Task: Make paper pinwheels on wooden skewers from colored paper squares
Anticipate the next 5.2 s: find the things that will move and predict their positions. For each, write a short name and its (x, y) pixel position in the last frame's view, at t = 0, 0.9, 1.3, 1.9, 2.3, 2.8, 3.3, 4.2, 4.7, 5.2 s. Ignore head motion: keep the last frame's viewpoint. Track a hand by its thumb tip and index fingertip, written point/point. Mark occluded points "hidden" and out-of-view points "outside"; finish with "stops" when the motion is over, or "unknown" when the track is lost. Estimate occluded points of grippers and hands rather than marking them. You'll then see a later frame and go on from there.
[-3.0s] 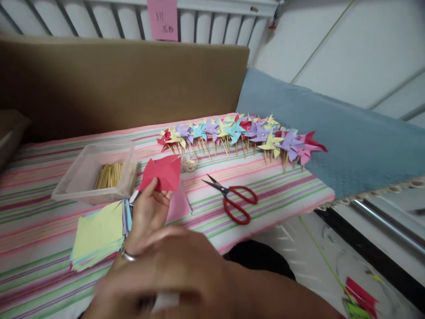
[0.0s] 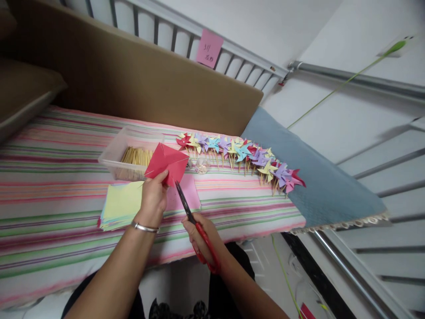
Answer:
red paper square: (167, 164) (171, 164) (172, 165) (172, 164) (173, 165) (177, 165) (177, 165) (170, 168) (196, 188) (191, 163)
red-handled scissors: hidden (194, 217) (194, 218) (193, 217) (195, 217) (198, 216) (198, 216) (202, 236) (228, 195) (213, 173)
left hand: (170, 169)/(164, 165) (175, 170)/(169, 166) (176, 170)/(171, 166) (177, 171)/(171, 166) (177, 170)/(172, 166) (181, 171)/(175, 168) (181, 171)/(174, 167) (171, 167)/(166, 165) (197, 187)/(195, 184) (183, 166)/(186, 163)

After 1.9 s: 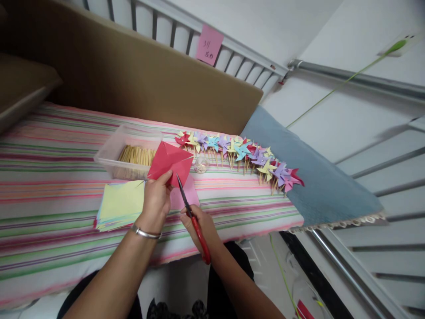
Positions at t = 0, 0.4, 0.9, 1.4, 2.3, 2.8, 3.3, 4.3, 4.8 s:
red paper square: (171, 163) (172, 164) (176, 164) (176, 164) (169, 167) (195, 188) (190, 163) (164, 154) (164, 152)
red-handled scissors: (193, 217) (194, 217) (197, 217) (197, 216) (201, 236) (228, 195) (212, 172) (196, 196) (194, 199)
left hand: (176, 170)/(170, 165) (176, 169)/(170, 165) (180, 170)/(174, 167) (180, 170)/(173, 167) (170, 166)/(165, 164) (196, 187)/(194, 183) (182, 165)/(185, 162) (167, 156)/(163, 153) (165, 154)/(160, 150)
right hand: (181, 216)/(181, 216) (182, 217)/(182, 215) (185, 215)/(184, 216) (185, 216)/(185, 216) (196, 241)/(190, 230) (218, 197)/(220, 186) (203, 172)/(208, 164) (185, 197)/(181, 196) (182, 200)/(180, 200)

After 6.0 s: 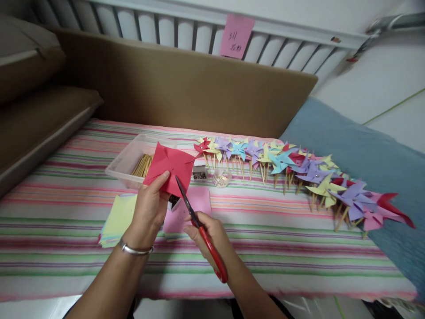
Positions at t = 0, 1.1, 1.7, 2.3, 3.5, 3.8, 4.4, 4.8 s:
red paper square: (170, 168) (181, 186) (206, 194) (165, 172) (163, 176) (163, 177) (162, 175) (152, 170)
red-handled scissors: (199, 226) (229, 201) (238, 202) (209, 226) (202, 230) (202, 231) (200, 230) (204, 232)
left hand: (170, 171)/(167, 166) (180, 185)/(180, 178) (210, 200)/(209, 192) (171, 179)/(168, 172) (166, 180)/(165, 176) (166, 180)/(165, 177) (166, 179)/(166, 176) (156, 173)/(156, 168)
right hand: (182, 227)/(184, 224) (217, 202)/(216, 192) (222, 202)/(227, 191) (194, 228)/(192, 217) (185, 236)/(184, 228) (184, 235)/(184, 229) (183, 235)/(184, 230) (195, 235)/(189, 229)

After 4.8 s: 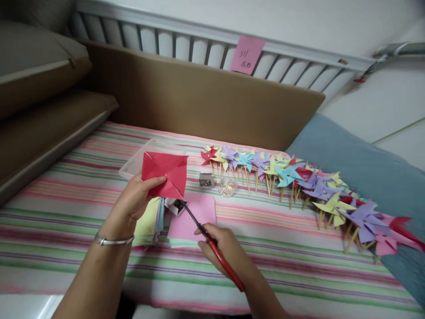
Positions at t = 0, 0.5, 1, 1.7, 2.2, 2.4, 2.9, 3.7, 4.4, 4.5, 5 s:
red paper square: (165, 175) (198, 208) (215, 209) (186, 184) (167, 182) (168, 183) (170, 185) (170, 185) (170, 185) (170, 184) (166, 181)
red-handled scissors: (210, 240) (249, 212) (252, 212) (226, 222) (211, 242) (212, 242) (210, 244) (209, 244) (208, 243) (208, 243) (217, 246)
left hand: (169, 178)/(168, 173) (199, 213)/(197, 211) (212, 201)/(213, 200) (192, 188)/(188, 183) (172, 187)/(173, 183) (172, 188)/(173, 180) (174, 189)/(174, 181) (175, 189)/(175, 180) (174, 189)/(174, 180) (174, 189)/(174, 179) (171, 185)/(170, 178)
right hand: (201, 243)/(195, 236) (230, 217)/(234, 198) (234, 212)/(238, 200) (211, 223)/(212, 209) (197, 246)/(193, 238) (196, 249)/(194, 239) (194, 249)/(192, 240) (192, 249)/(191, 240) (192, 247)/(191, 241) (191, 247)/(191, 241) (213, 254)/(205, 247)

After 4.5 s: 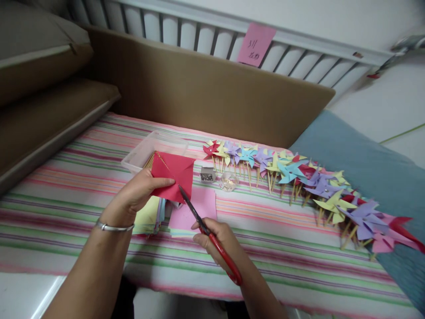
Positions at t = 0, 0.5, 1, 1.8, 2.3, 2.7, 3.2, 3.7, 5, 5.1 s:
red paper square: (173, 175) (168, 172) (174, 170) (193, 179) (209, 192) (208, 192) (218, 192) (214, 197) (205, 190) (206, 190)
red-handled scissors: (209, 233) (217, 236) (241, 216) (250, 216) stops
left hand: (177, 180)/(177, 171) (174, 177)/(172, 169) (176, 173)/(177, 161) (197, 184)/(195, 180) (211, 199)/(207, 197) unknown
right hand: (192, 237)/(192, 231) (213, 244)/(205, 237) (244, 221)/(244, 209) (205, 196)/(207, 203) (217, 199)/(216, 201) (219, 199)/(218, 199) (231, 196)/(231, 196) (231, 209)/(220, 210) (207, 208)/(204, 208) (207, 206)/(207, 208)

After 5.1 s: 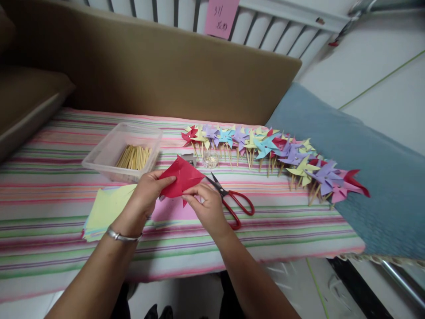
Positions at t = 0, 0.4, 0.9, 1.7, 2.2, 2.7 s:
red paper square: (181, 178) (186, 183) (187, 183) (188, 201) (188, 199) (197, 183)
left hand: (178, 178)/(176, 180) (186, 182)/(184, 182) (189, 184)/(186, 182) (189, 199)/(188, 193) (189, 201)/(188, 192) (194, 184)/(193, 181)
right hand: (184, 193)/(183, 195) (187, 191)/(188, 193) (189, 188)/(191, 191) (192, 194)/(192, 180) (188, 201)/(189, 200) (198, 181)/(197, 178)

